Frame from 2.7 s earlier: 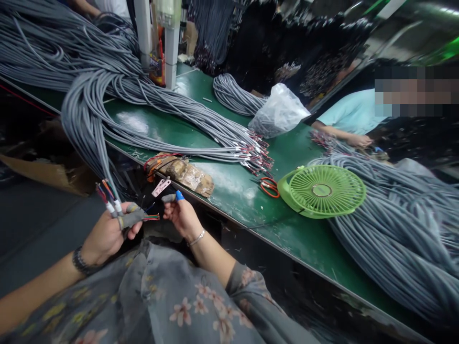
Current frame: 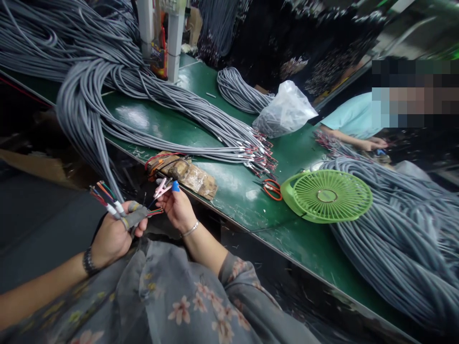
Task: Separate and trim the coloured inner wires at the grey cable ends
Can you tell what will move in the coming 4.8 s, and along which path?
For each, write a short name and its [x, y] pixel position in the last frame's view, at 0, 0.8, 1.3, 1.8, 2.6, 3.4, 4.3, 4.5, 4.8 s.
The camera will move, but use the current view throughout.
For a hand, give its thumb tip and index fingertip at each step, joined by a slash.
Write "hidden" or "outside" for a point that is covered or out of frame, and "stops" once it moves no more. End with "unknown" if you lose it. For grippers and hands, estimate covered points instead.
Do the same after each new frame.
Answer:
bunch of grey cables with coloured wire ends: [117, 208] [121, 201] [114, 206] [117, 210] [115, 206] [122, 202] [141, 221] [139, 216] [128, 210]
left hand: [150, 214]/[140, 217] [148, 209]/[143, 210] [146, 214]/[138, 217] [147, 219]/[139, 223] [147, 214]/[138, 218] [150, 206]/[142, 207] [160, 238]/[152, 241] [157, 232]/[149, 237] [155, 217]/[148, 222]
right hand: [168, 175]/[160, 187] [165, 172]/[158, 184] [163, 179]/[156, 194] [146, 209]/[145, 207] [163, 181]/[157, 195] [166, 169]/[158, 183] [143, 220]/[153, 215] [151, 206]/[156, 211] [154, 210]/[159, 210]

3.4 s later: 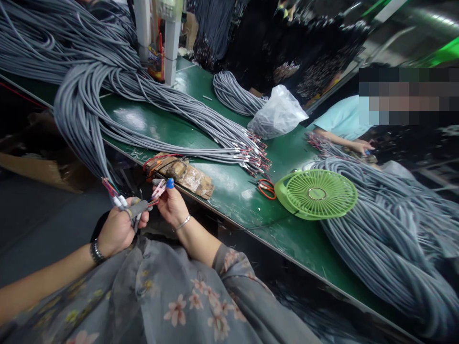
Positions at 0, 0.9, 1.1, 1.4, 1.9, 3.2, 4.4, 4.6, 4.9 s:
bunch of grey cables with coloured wire ends: [121, 203] [140, 221] [138, 216] [128, 210] [126, 216] [119, 204] [122, 202] stops
left hand: [150, 205]/[141, 207] [159, 237]/[152, 240] [156, 231]/[148, 236] [154, 217]/[148, 222] [154, 224]/[147, 227] [152, 211]/[144, 214] [155, 211]/[147, 215] stops
right hand: [164, 170]/[156, 184] [143, 219]/[152, 215] [150, 206]/[155, 211] [153, 210]/[158, 210] [140, 210]/[151, 212] [170, 180]/[160, 196] [162, 177]/[158, 190] [167, 174]/[158, 190] [166, 172]/[154, 187]

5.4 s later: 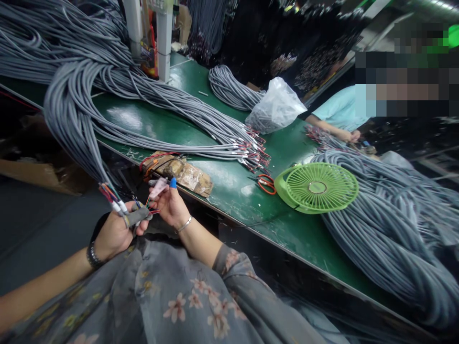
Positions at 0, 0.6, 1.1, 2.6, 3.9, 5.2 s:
bunch of grey cables with coloured wire ends: [120, 207] [121, 206] [117, 212] [122, 218] [119, 213] [120, 214]
right hand: [164, 171]/[152, 185] [158, 174]/[150, 186] [166, 172]/[155, 187] [147, 207]/[154, 210] [132, 205]/[147, 208] [137, 209]/[148, 210]

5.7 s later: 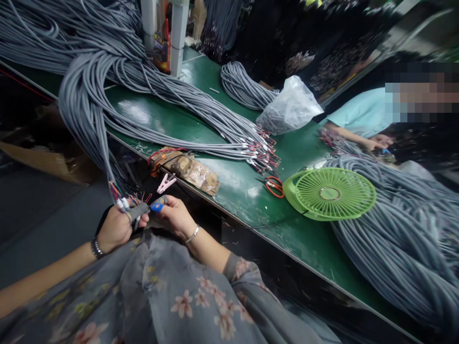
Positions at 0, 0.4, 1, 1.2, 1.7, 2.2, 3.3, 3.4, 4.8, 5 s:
bunch of grey cables with coloured wire ends: [123, 204] [127, 206] [128, 205] [127, 205] [128, 205] [130, 192] [127, 199] stops
left hand: [149, 209]/[143, 209] [151, 212]/[148, 213] [153, 212]/[148, 214] [154, 211]/[147, 214] [154, 212]/[147, 215] [156, 206]/[149, 207] [157, 207]/[150, 210] [159, 206]/[152, 209] [160, 208]/[151, 210] [160, 204]/[150, 205]
right hand: [147, 206]/[157, 208] [145, 201]/[151, 199] [151, 201]/[158, 204] [152, 200]/[162, 204] [152, 198]/[162, 202] [169, 172]/[162, 187] stops

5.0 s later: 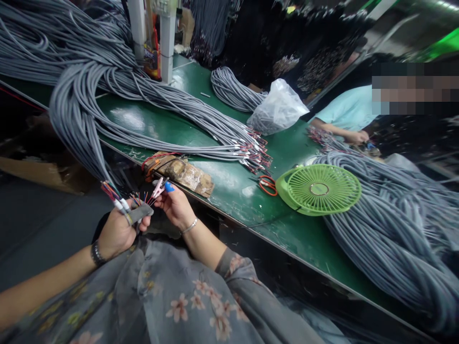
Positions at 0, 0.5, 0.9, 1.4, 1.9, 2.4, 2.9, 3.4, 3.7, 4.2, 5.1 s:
bunch of grey cables with coloured wire ends: [122, 205] [126, 204] [123, 209] [122, 205] [123, 205] [119, 209] [119, 205] [123, 205] [119, 208] [126, 219] [112, 219]
left hand: [155, 209]/[146, 211] [156, 208]/[148, 210] [153, 213]/[145, 213] [152, 209]/[144, 209] [152, 209]/[145, 209] [149, 210]/[141, 210] [149, 207]/[142, 208] [150, 208]/[143, 208] [150, 211]/[142, 210] [153, 219]/[151, 218] [137, 217]/[134, 211]
right hand: [162, 178]/[159, 190] [163, 173]/[154, 183] [166, 173]/[156, 188] [159, 175]/[155, 185] [161, 176]/[153, 186] [168, 172]/[155, 187] [164, 179]/[162, 192] [162, 173]/[157, 188] [169, 176]/[160, 192] [162, 209]/[162, 208] [152, 221]/[155, 218]

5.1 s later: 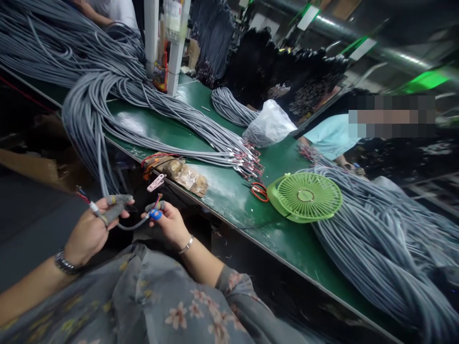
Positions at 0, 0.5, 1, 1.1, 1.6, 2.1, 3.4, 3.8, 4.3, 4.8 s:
bunch of grey cables with coloured wire ends: [108, 206] [132, 209] [125, 208] [125, 209] [121, 208] [118, 217] [114, 212] [109, 211] [111, 203] [117, 205]
left hand: [132, 208]/[129, 203] [157, 214]/[152, 211] [152, 206]/[141, 212] [150, 205]/[139, 215] [143, 214]/[133, 219] [145, 223]/[136, 227] [131, 220]/[126, 223] [135, 218]/[124, 227] [140, 208]/[127, 218] [143, 212]/[132, 221]
right hand: [146, 212]/[149, 212] [146, 216]/[154, 213] [144, 216]/[148, 215] [144, 216]/[148, 217] [146, 212]/[148, 213] [127, 211]/[144, 213] [119, 206]/[137, 211] [118, 206]/[133, 210] [130, 204]/[143, 209] [134, 203]/[145, 207]

